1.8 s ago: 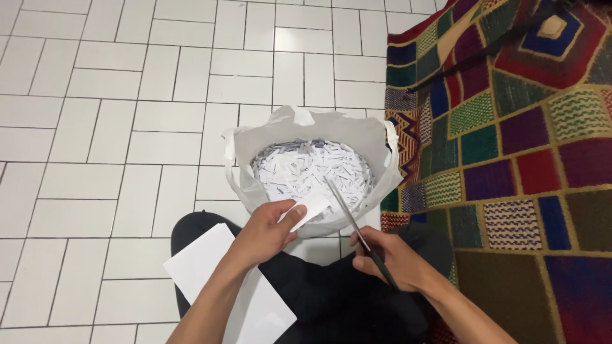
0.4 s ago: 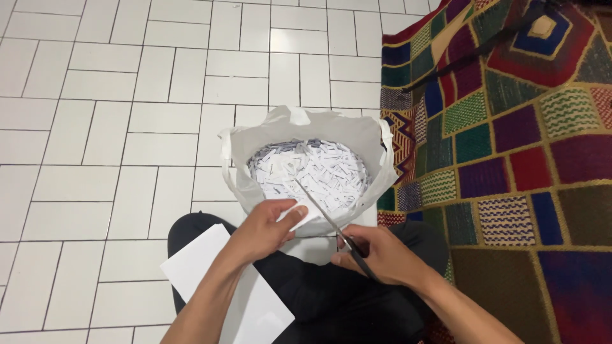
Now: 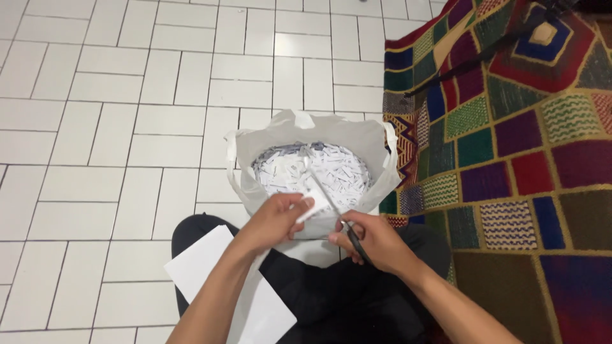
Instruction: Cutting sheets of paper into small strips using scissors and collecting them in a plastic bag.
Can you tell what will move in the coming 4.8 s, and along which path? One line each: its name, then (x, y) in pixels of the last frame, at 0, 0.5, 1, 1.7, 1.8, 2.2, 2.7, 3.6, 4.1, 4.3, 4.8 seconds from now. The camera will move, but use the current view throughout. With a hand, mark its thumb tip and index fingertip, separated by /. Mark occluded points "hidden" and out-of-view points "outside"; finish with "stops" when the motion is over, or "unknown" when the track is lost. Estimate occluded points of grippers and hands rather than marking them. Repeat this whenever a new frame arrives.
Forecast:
black-handled scissors: (344, 224) (358, 191) (363, 221) (354, 234) (354, 234) (364, 235) (370, 200) (356, 238) (349, 232) (347, 233) (382, 197)
folded white paper strip: (308, 205) (313, 209) (311, 207) (307, 205) (309, 211) (308, 219) (320, 226) (310, 210) (309, 211) (310, 208) (309, 236)
left hand: (313, 201)/(313, 219) (318, 216)/(323, 211) (326, 200)/(336, 205) (322, 205)/(324, 214) (326, 208)/(329, 217) (324, 216)/(326, 225) (326, 227)/(322, 240) (318, 205)/(321, 218) (321, 208)/(324, 216) (320, 208)/(323, 220) (291, 252)/(295, 264)
right hand: (332, 236)/(338, 234) (345, 213)/(347, 196) (354, 258)/(353, 221) (348, 262)/(345, 243) (346, 261)/(344, 242) (345, 244)/(351, 239) (352, 227)/(356, 211) (346, 259)/(344, 242) (341, 256)/(338, 238) (340, 249)/(344, 246) (355, 214)/(361, 198)

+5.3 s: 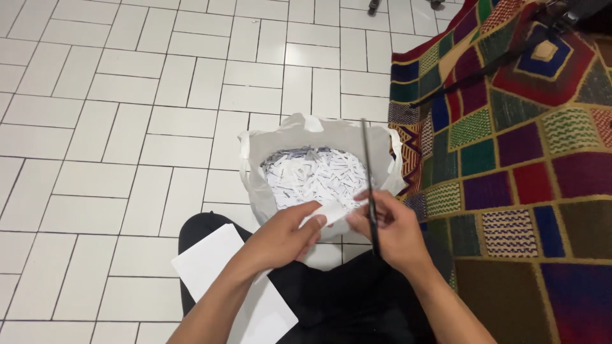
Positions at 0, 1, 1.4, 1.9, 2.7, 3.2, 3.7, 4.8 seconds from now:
black-handled scissors: (371, 203) (360, 245) (354, 243) (353, 242) (363, 215) (353, 242) (352, 251) (391, 202)
folded white paper strip: (325, 215) (323, 207) (320, 214) (318, 216) (324, 224) (315, 220) (312, 215) (316, 214)
left hand: (324, 218)/(327, 226) (328, 209)/(332, 220) (331, 216)/(334, 225) (330, 214)/(330, 229) (325, 228)/(328, 237) (328, 217)/(336, 224) (325, 217)/(330, 227) (321, 255)/(325, 225)
right hand: (353, 224)/(357, 205) (348, 265)/(349, 252) (342, 258)/(346, 255) (342, 264)/(343, 249) (348, 237)/(351, 220) (343, 267)/(344, 235) (343, 271)/(343, 252) (355, 213)/(367, 202)

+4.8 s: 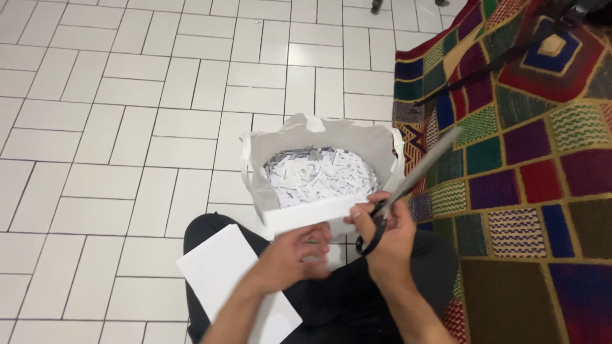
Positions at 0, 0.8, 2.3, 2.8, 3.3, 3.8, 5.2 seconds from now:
black-handled scissors: (390, 201) (344, 246) (351, 236) (359, 211) (336, 244) (337, 247) (354, 224)
folded white paper strip: (316, 213) (297, 215) (293, 212) (298, 219) (296, 212) (293, 207) (297, 210)
left hand: (320, 254)/(325, 224) (330, 211)/(332, 213) (324, 212)/(321, 210) (323, 221)/(324, 219) (318, 207)/(320, 203) (315, 203)/(319, 201) (314, 209)/(317, 203)
right hand: (354, 212)/(367, 200) (324, 259)/(329, 234) (328, 244)/(335, 237) (335, 225)/(345, 209) (317, 266)/(322, 243) (321, 260)/(323, 253) (337, 238)/(340, 222)

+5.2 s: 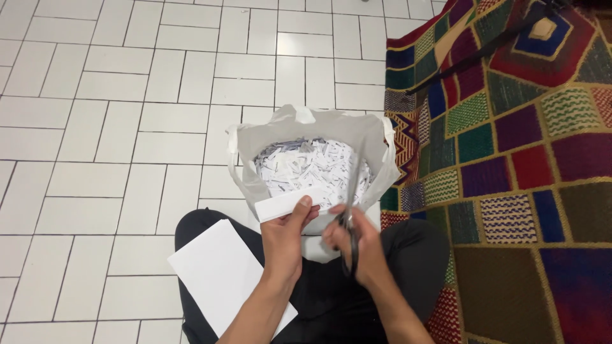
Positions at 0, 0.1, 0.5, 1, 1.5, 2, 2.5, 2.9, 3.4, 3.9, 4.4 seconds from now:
black-handled scissors: (348, 215) (337, 236) (331, 232) (333, 241) (341, 235) (349, 204) (327, 237) (327, 236) (333, 232) (329, 232) (327, 236)
left hand: (307, 202)/(310, 195) (308, 201)/(311, 194) (313, 202)/(315, 200) (315, 200)/(317, 198) (320, 203)/(318, 201) (304, 204)/(311, 207) (304, 199)/(312, 203) (309, 200)/(316, 207) (308, 195)/(312, 199) stops
right hand: (331, 230)/(334, 214) (322, 246)/(323, 226) (314, 251)/(316, 223) (316, 258)/(317, 241) (323, 240)/(324, 236) (327, 222)/(334, 203) (311, 258)/(311, 224) (312, 247)/(315, 242) (314, 253)/(316, 229) (314, 246)/(317, 234) (312, 250)/(311, 234)

